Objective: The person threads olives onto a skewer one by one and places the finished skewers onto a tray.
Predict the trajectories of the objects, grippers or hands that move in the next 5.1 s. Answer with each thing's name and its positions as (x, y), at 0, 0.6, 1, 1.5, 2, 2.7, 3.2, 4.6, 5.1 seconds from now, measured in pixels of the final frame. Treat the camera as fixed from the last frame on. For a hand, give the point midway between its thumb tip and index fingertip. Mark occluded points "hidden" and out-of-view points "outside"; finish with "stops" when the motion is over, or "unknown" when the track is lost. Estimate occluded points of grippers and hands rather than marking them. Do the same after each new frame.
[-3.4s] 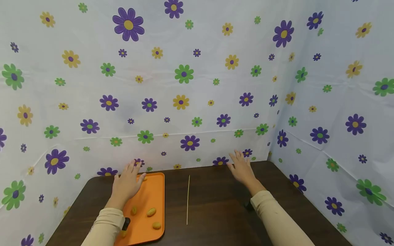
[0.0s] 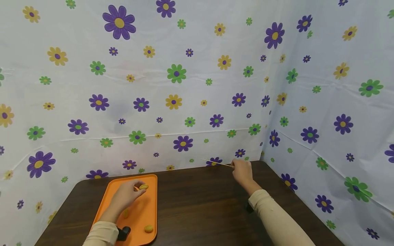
wooden skewer: (227, 165) (226, 163) (217, 163) (210, 162) (204, 164) (196, 168) (192, 169) stops
green olive: (143, 187) (146, 181) (148, 179) (151, 176) (156, 175) (158, 174) (162, 174) (165, 173) (167, 176)
left hand: (143, 190) (146, 185) (147, 183) (151, 180) (154, 179) (157, 178) (162, 177) (165, 176) (166, 178)
right hand: (234, 170) (233, 164) (229, 164) (223, 164) (217, 165) (210, 168) (208, 170) (206, 171) (206, 173)

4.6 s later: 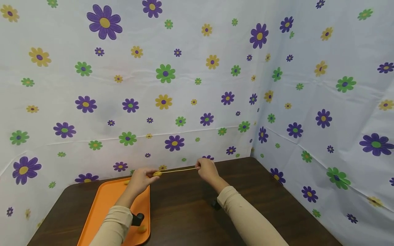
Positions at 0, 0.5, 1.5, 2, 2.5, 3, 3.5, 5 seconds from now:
wooden skewer: (184, 170) (185, 171) (184, 173) (179, 172) (177, 170) (176, 170) (175, 170) (172, 170)
left hand: (157, 176) (158, 178) (157, 179) (152, 172) (150, 171) (152, 171) stops
right hand: (198, 169) (197, 171) (195, 173) (192, 174) (190, 172) stops

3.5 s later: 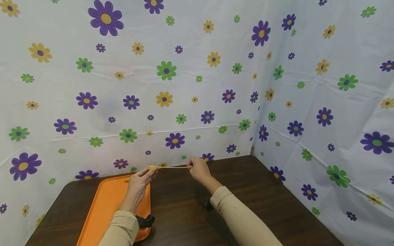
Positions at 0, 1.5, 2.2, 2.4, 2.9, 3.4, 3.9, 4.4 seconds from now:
wooden skewer: (175, 167) (173, 167) (170, 166) (170, 166) (168, 166) (167, 166) (165, 166) (163, 166)
green olive: (153, 167) (155, 168) (154, 167) (155, 167) (158, 167) (161, 168) (163, 168) (165, 167)
left hand: (153, 168) (154, 170) (154, 169) (155, 169) (159, 169) (161, 169) (163, 169) (165, 169)

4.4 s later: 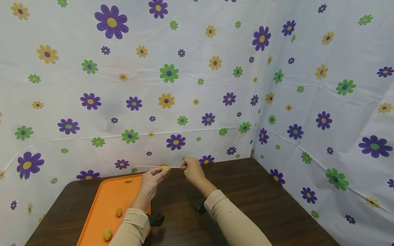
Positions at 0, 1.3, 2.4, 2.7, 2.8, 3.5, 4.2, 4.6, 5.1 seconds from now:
wooden skewer: (164, 167) (160, 167) (171, 168) (171, 169) (171, 169) (169, 172) (171, 173) (172, 179) (173, 181)
green olive: (166, 168) (169, 169) (179, 171) (179, 171) (179, 172) (177, 174) (179, 175) (180, 179) (181, 182)
green olive: (119, 213) (119, 213) (119, 213) (119, 213) (119, 210) (122, 207) (135, 190) (142, 186) (144, 186)
right hand: (183, 170) (179, 170) (187, 171) (187, 172) (187, 173) (186, 174) (188, 175) (188, 178) (190, 181)

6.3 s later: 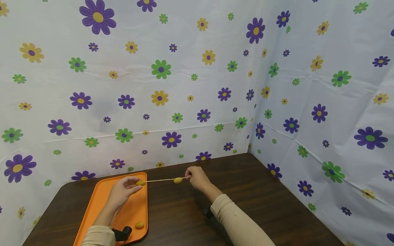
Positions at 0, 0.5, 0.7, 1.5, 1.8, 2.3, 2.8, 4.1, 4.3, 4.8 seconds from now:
wooden skewer: (169, 179) (169, 179) (169, 179) (165, 178) (166, 177) (164, 177) (163, 177) (161, 176) (166, 175) (172, 173)
green olive: (178, 180) (178, 180) (177, 180) (174, 180) (175, 179) (173, 179) (172, 178) (170, 178) (175, 176) (181, 175)
green olive: (140, 183) (141, 180) (142, 180) (143, 179) (145, 178) (151, 178) (155, 178) (161, 178) (165, 176) (172, 174)
left hand: (138, 186) (138, 180) (139, 180) (140, 178) (141, 178) (146, 179) (151, 179) (155, 181) (149, 184) (138, 219)

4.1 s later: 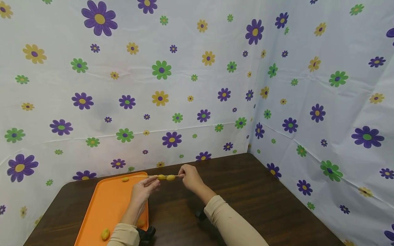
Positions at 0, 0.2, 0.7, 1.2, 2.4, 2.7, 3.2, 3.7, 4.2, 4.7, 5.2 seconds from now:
wooden skewer: (162, 176) (166, 174) (172, 172) (172, 175) (174, 176) (173, 179) (175, 184) (174, 187) (174, 184) stops
green olive: (171, 178) (175, 175) (181, 175) (181, 177) (183, 178) (182, 180) (186, 183) stops
green olive: (162, 178) (166, 175) (173, 174) (172, 175) (175, 178) (174, 180) (178, 185) stops
green olive: (141, 223) (141, 223) (141, 223) (141, 225) (146, 194) (147, 191) (147, 193) (147, 196) (148, 189) (149, 187) (151, 187)
left hand: (155, 181) (149, 183) (139, 218) (138, 228) (144, 196) (145, 194) (145, 196) (146, 198) (146, 191) (148, 189) (150, 189)
right hand: (180, 178) (184, 176) (190, 175) (190, 177) (191, 179) (190, 180) (193, 182) stops

